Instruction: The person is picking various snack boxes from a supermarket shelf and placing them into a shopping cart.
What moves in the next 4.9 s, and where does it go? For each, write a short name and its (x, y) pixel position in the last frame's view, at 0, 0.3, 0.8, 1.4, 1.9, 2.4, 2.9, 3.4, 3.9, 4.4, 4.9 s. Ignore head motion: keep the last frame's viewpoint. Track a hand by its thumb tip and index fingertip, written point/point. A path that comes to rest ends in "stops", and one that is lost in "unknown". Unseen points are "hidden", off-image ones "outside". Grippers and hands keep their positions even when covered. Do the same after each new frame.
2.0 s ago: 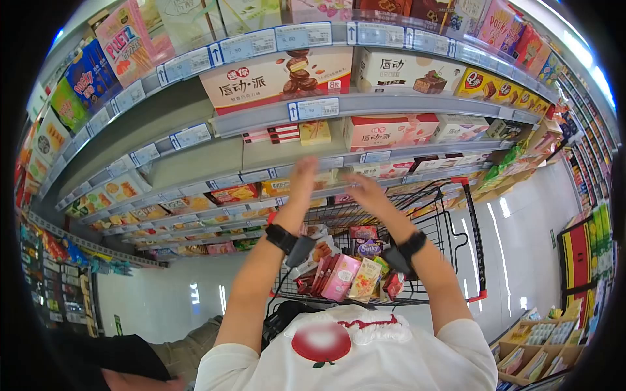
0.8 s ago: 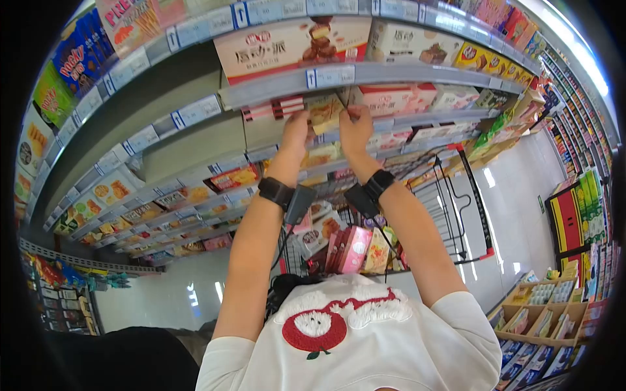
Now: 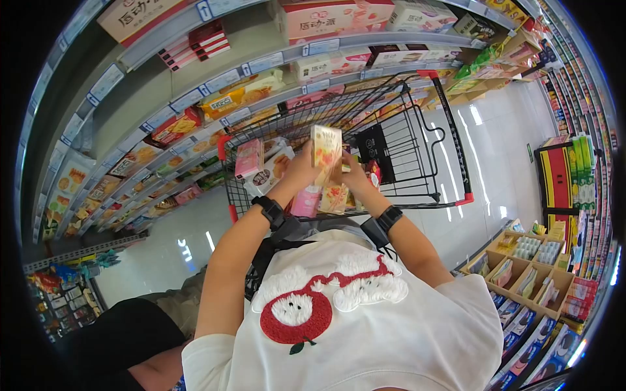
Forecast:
yellow Pocky box: (326, 152) (330, 182) (326, 179) (311, 189) stops
pink Pejoy box: (174, 48) (174, 48) (174, 48) (174, 48) (174, 48) (172, 61) (172, 61) (174, 84) (303, 163) (359, 178) (380, 180)
left hand: (320, 168)/(311, 140) (328, 185)/(316, 172) (314, 190)/(306, 185) (231, 89)/(237, 84) (161, 61)/(161, 57) (156, 54)/(155, 52) (148, 60)/(150, 56) (167, 91)/(162, 77) (294, 166)/(288, 138) (357, 177)/(349, 154) (389, 172)/(383, 162)
right hand: (333, 176)/(340, 153) (335, 198)/(333, 187) (326, 194)/(322, 193) (260, 117)/(258, 116) (190, 35)/(195, 27) (178, 33)/(184, 28) (188, 34)/(194, 30) (196, 95)/(203, 66) (310, 172)/(314, 158) (360, 180)/(367, 175) (378, 176)/(374, 180)

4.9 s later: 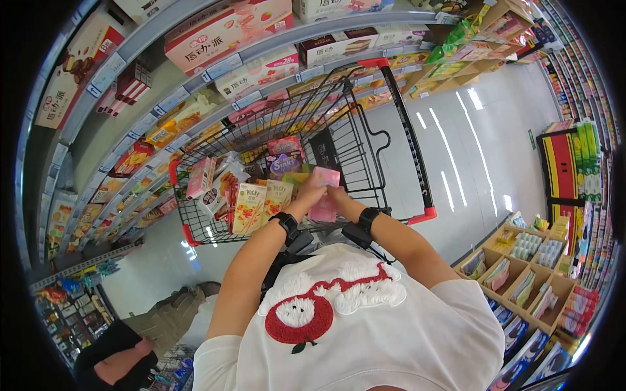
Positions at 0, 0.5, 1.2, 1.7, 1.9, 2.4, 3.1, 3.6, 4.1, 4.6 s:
red Pejoy box: (131, 77) (131, 77) (131, 77) (135, 92) (134, 92) (148, 133) (305, 194) (298, 202) (313, 205) (313, 205)
left hand: (327, 187)/(323, 175) (312, 192)/(315, 185) (107, 118)/(105, 111) (116, 112)/(114, 105) (116, 107)/(116, 97) (137, 145)/(131, 132) (297, 197)/(293, 189) (295, 191)/(283, 179) (238, 187)/(240, 178) (89, 132)/(87, 124)
right hand: (326, 187)/(325, 190) (309, 187)/(326, 168) (131, 110)/(129, 86) (135, 85)/(147, 69) (138, 86)/(145, 73) (160, 154)/(160, 115) (308, 189)/(307, 174) (292, 195)/(300, 182) (255, 188)/(258, 166) (115, 112)/(116, 102)

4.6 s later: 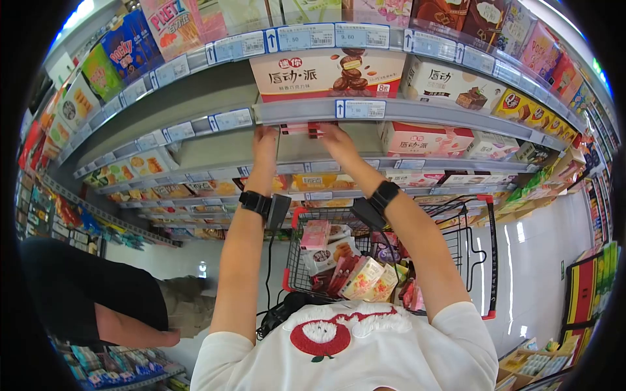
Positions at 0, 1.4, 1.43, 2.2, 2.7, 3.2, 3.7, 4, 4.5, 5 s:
pink Pejoy box: (295, 128) (378, 253) (380, 260) (406, 254) (409, 247) (415, 238) stops
red Pejoy box: (324, 124) (324, 124) (324, 124) (324, 124) (324, 124) (324, 124) (324, 124) (324, 124) (325, 131) (325, 140)
left hand: (275, 130)/(271, 120) (369, 243)/(361, 231) (372, 249)/(365, 237) (399, 253)/(398, 251) (404, 249)/(402, 245) (414, 247)/(415, 246) (401, 223)/(404, 219) (317, 156)/(314, 149) (314, 132)/(314, 126) (312, 129)/(311, 129)
right hand: (321, 138)/(321, 130) (389, 238)/(392, 231) (391, 245)/(394, 240) (413, 249)/(409, 247) (416, 249)/(413, 246) (412, 253)/(412, 248) (401, 238)/(397, 235) (382, 177)/(375, 175) (336, 133)/(340, 122) (337, 128)/(347, 124)

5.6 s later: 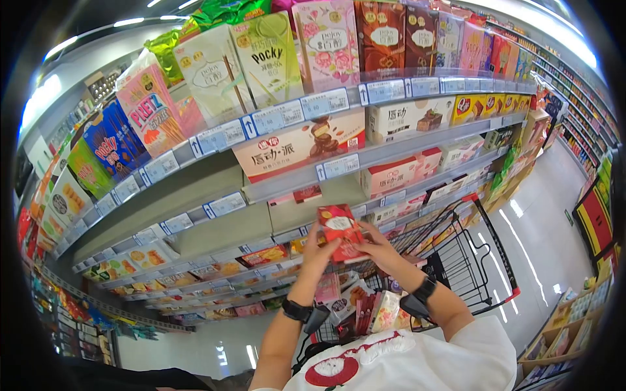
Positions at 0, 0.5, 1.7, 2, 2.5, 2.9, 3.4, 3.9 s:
red Pejoy box: (341, 232) (404, 287) (414, 260) (417, 257) hidden hidden hidden hidden
pink Pejoy box: (281, 199) (281, 199) (281, 199) (281, 199) (281, 199) (280, 201) (289, 205) (297, 225)
left hand: (340, 241)/(319, 222) (406, 292)/(396, 280) (420, 261)/(420, 262) (413, 256)/(415, 254) (294, 218)/(296, 214) (259, 194)/(258, 194) (266, 201)/(265, 198) (278, 238)/(270, 217)
right hand: (359, 245)/(359, 226) (414, 286)/(416, 278) (429, 259)/(428, 255) (429, 261)/(430, 254) (343, 239)/(340, 235) (290, 196)/(289, 190) (294, 189)/(298, 183) (309, 231)/(308, 210)

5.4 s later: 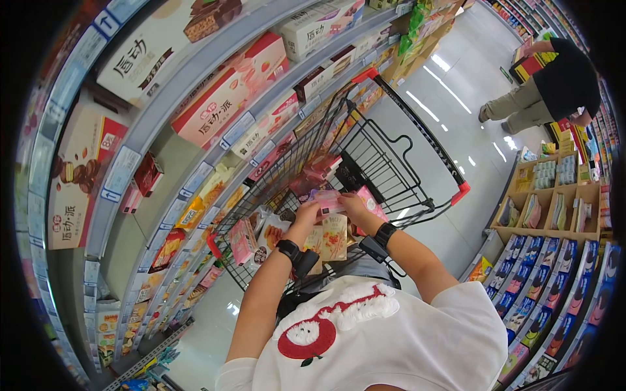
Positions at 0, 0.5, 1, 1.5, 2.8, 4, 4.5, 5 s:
pink Pejoy box: (130, 197) (130, 197) (130, 197) (137, 201) (243, 254) (239, 242) stops
left hand: (319, 203)/(323, 200) (321, 210)/(325, 208) (139, 236)/(138, 230) (119, 219)/(122, 206) (234, 282)/(215, 253) (161, 255)/(159, 245) (132, 204)/(132, 199) (129, 206)/(129, 195)
right hand: (337, 198)/(335, 195) (332, 203)/(332, 192) (166, 244)/(161, 233) (128, 201)/(129, 182) (237, 272)/(236, 247) (177, 244)/(173, 237) (150, 190)/(153, 176) (145, 174)/(153, 164)

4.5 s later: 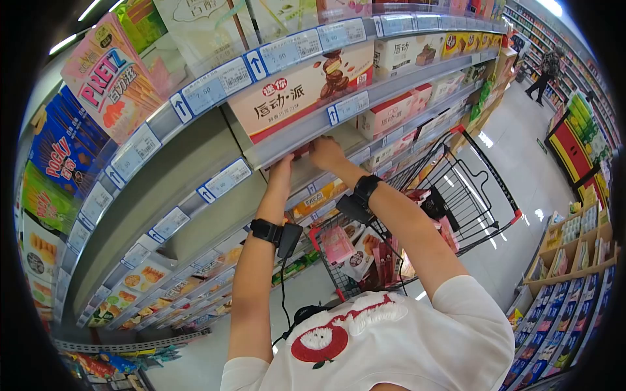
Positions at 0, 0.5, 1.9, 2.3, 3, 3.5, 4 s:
red Pejoy box: (302, 152) (306, 150) (383, 244) (426, 231) (423, 242) hidden hidden
left hand: (289, 154)/(288, 151) (292, 151)/(291, 145) (380, 249)/(371, 234) (426, 237)/(419, 224) (429, 244)/(415, 233) (394, 226)/(390, 223) (260, 174)/(255, 172)
right hand: (311, 151)/(316, 142) (314, 135)/(319, 133) (392, 246)/(396, 229) (431, 226)/(434, 223) (430, 240)/(434, 235) (403, 226)/(399, 219) (294, 166)/(289, 160)

